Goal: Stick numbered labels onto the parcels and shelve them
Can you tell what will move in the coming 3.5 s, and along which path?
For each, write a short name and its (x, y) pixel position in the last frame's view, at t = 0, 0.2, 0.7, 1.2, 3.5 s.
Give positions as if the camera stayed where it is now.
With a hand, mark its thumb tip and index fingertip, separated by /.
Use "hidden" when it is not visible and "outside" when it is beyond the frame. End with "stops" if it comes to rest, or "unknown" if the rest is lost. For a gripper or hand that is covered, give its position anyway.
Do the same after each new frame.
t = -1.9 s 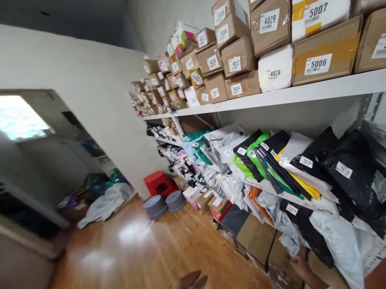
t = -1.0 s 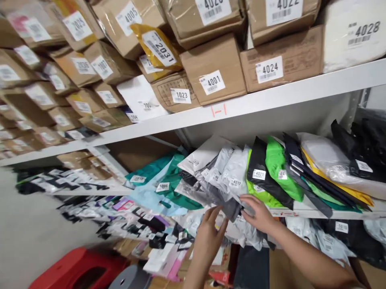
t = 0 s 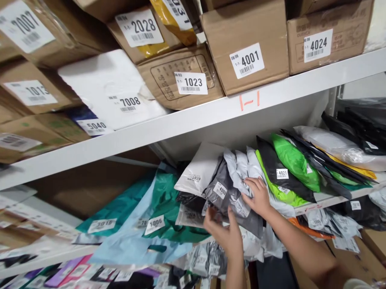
dark gray plastic mailer labeled 4006: (227, 195) (231, 190) (228, 195) (228, 195) outside
left hand: (227, 207)/(219, 199) (240, 204)/(243, 193) (237, 201)/(237, 196) (219, 201)/(211, 198) outside
right hand: (243, 193)/(241, 183) (244, 201)/(243, 182) (246, 199)/(247, 180) (244, 199)/(245, 185) (229, 278)/(228, 250)

